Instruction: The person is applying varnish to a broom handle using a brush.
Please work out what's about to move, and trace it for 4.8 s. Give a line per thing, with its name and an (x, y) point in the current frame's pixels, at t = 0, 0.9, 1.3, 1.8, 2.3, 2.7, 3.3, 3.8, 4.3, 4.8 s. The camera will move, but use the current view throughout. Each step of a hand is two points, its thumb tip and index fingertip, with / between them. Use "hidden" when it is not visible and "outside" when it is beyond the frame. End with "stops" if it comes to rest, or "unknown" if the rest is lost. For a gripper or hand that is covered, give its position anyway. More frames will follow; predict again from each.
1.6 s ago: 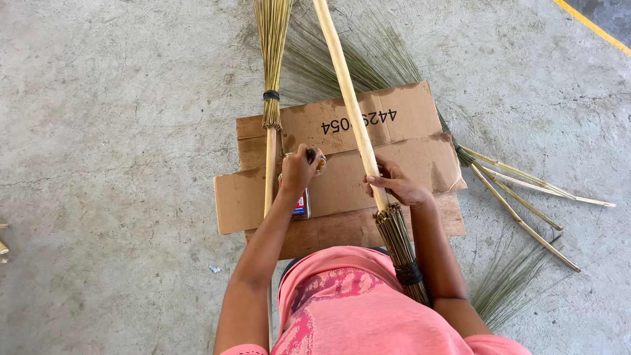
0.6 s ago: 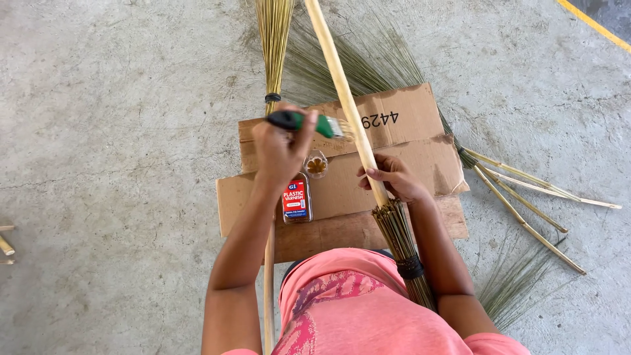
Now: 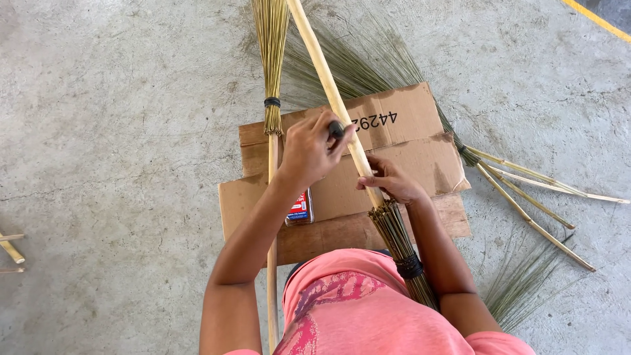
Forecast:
stick broom with pale wooden handle: (363, 168) (362, 164) (363, 175) (361, 181) (359, 163) (361, 167) (359, 168) (360, 168) (359, 171) (359, 164)
green and black paintbrush: (338, 131) (330, 133) (313, 132) (317, 132) (323, 137) (330, 145) (332, 136) (318, 122) (310, 125) (332, 146)
left hand: (354, 130)/(338, 133) (346, 128)/(331, 129) (321, 126)/(311, 130) (330, 125)/(315, 132) (339, 136)/(325, 136) (348, 143)/(334, 144) (347, 132)/(335, 134) (335, 119)/(321, 123) (324, 122)/(312, 125) (350, 149)/(334, 146)
right hand: (360, 181)/(357, 158) (377, 166)/(356, 165) (367, 175)/(353, 175) (360, 202)/(364, 168) (365, 175)/(358, 154) (360, 180)/(355, 157) (358, 182)/(354, 165) (361, 181)/(355, 165) (362, 183)/(361, 160) (369, 170)/(357, 157)

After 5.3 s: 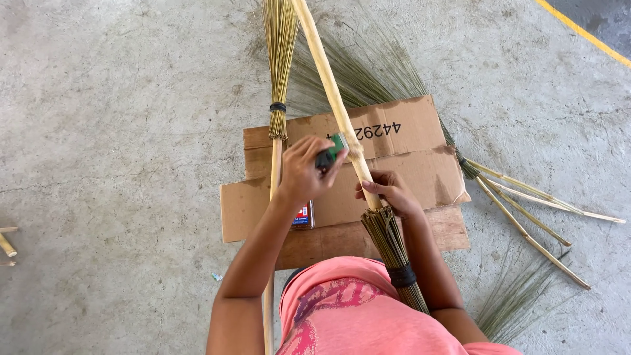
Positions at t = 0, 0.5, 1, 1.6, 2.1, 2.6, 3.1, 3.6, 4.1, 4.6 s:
green and black paintbrush: (333, 150) (333, 146) (330, 138) (334, 154) (296, 131) (331, 158) (323, 156) (315, 150) (317, 151) (319, 160)
left hand: (347, 153)/(334, 153) (346, 150)/(333, 144) (344, 140)/(329, 137) (348, 153)/(333, 155) (300, 135)/(299, 126) (337, 157)/(331, 162) (327, 157)/(323, 158) (318, 156)/(315, 153) (319, 157)/(318, 152) (322, 165)/(319, 162)
right hand: (364, 182)/(358, 180) (369, 181)/(359, 167) (371, 179)/(355, 173) (365, 181)/(354, 177) (368, 193)/(360, 174) (361, 196)/(360, 171) (372, 191)/(364, 186) (386, 182)/(364, 178) (387, 184)/(367, 183) (386, 184)/(369, 183)

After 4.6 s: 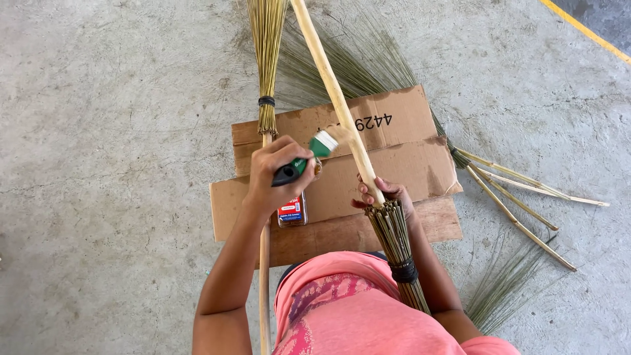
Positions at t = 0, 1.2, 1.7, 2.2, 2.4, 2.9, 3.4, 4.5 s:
stick broom with pale wooden handle: (365, 166) (381, 158) (394, 157) (391, 154) (382, 167) (375, 167) stops
green and black paintbrush: (311, 155) (306, 160) (302, 161) (278, 132) (300, 130) (334, 134) (337, 139) (337, 144)
left hand: (314, 161)/(311, 158) (309, 163)/(306, 160) (305, 161)/(302, 160) (268, 126)/(270, 128) (290, 119)/(295, 124) (346, 133)/(334, 132) (347, 136)/(336, 137) (350, 143)/(337, 145)
right hand: (378, 178)/(361, 177) (400, 178)/(374, 173) (411, 178)/(386, 169) (415, 183)/(383, 180) (417, 198)/(375, 188) (394, 197)/(367, 185) (407, 195)/(371, 185) (398, 203)/(370, 186)

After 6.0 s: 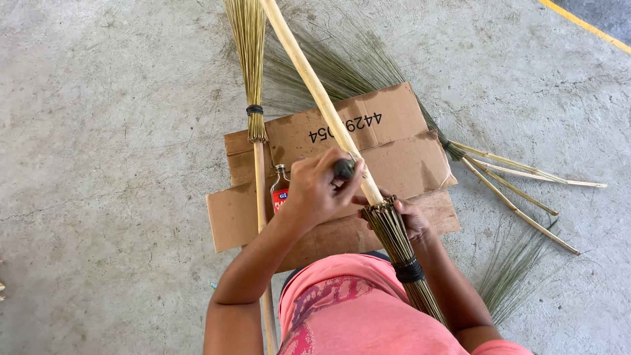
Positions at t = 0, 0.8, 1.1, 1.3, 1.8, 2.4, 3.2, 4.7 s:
stick broom with pale wooden handle: (362, 173) (366, 164) (368, 173) (362, 164) (348, 176) (352, 160) (347, 157) (366, 142)
green and black paintbrush: (345, 168) (336, 151) (348, 159) (332, 147) (323, 165) (339, 177) (343, 173) (299, 172)
left hand: (363, 166)/(348, 169) (350, 151)/(337, 154) (361, 155)/(350, 159) (344, 147)/(334, 145) (333, 164)/(328, 160) (350, 177)/(341, 180) (354, 173)/(345, 175) (304, 172)/(301, 170)
right hand: (397, 201)/(364, 185) (391, 210)/(370, 195) (386, 217)/(368, 193) (382, 221)/(367, 199) (383, 230)/(366, 201) (371, 224)/(378, 198) (365, 228)/(365, 207) (389, 191)/(368, 187)

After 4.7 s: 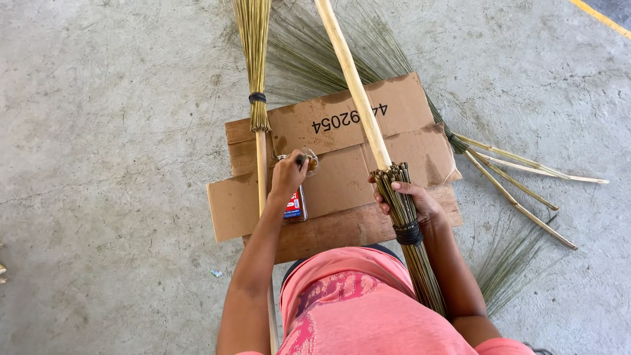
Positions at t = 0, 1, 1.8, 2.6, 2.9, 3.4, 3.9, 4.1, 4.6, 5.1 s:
stick broom with pale wooden handle: (373, 133) (351, 125) (344, 127) (346, 131) (348, 137) (353, 130) (343, 126) (341, 127) (341, 128) (349, 131)
green and black paintbrush: (302, 161) (330, 147) (327, 150) (324, 153) (319, 126) (305, 140) (337, 150) (327, 150) (330, 163) (338, 170)
left hand: (307, 161)/(303, 159) (343, 142)/(334, 143) (342, 144)/(332, 148) (340, 146)/(327, 152) (338, 123)/(324, 127) (314, 130)/(305, 139) (354, 142)/(339, 144) (345, 145)/(331, 148) (344, 155)/(332, 159) (353, 167)/(340, 169)
right hand: (394, 185)/(372, 180) (372, 191)/(367, 176) (373, 194)/(361, 181) (375, 211)/(366, 188) (379, 209)/(364, 196) (391, 204)/(366, 181) (366, 209)/(356, 185) (359, 209)/(362, 183) (380, 185)/(368, 171) (376, 197)/(363, 186)

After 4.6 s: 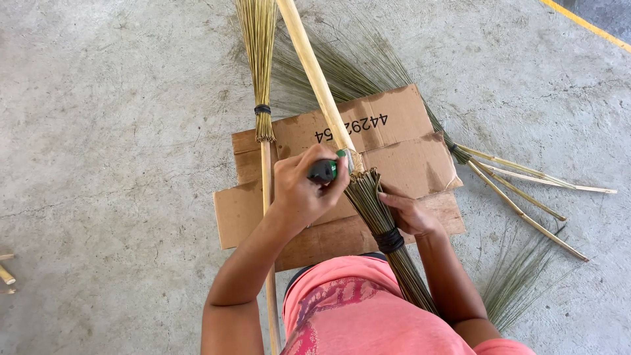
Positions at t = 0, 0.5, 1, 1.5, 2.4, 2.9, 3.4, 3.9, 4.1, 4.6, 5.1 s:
green and black paintbrush: (332, 167) (340, 173) (341, 176) (326, 156) (332, 150) (326, 165) (296, 127) (321, 151) (319, 142) (319, 143) (311, 149)
left hand: (346, 158)/(335, 162) (354, 170)/(342, 172) (355, 175)/(342, 177) (342, 155)/(330, 158) (348, 149)/(334, 153) (346, 160)/(335, 165) (295, 150)/(292, 135) (316, 136)/(311, 150) (322, 131)/(315, 141) (329, 148)/(322, 149) (325, 156)/(318, 157)
right hand: (381, 194)/(370, 181) (378, 206)/(365, 196) (386, 215)/(363, 207) (367, 212)/(381, 177) (359, 215)/(370, 180) (360, 214)/(364, 193) (370, 207)/(371, 196) (367, 211)/(370, 195) (367, 216)/(369, 194) (368, 217)/(370, 195) (363, 221)/(367, 200)

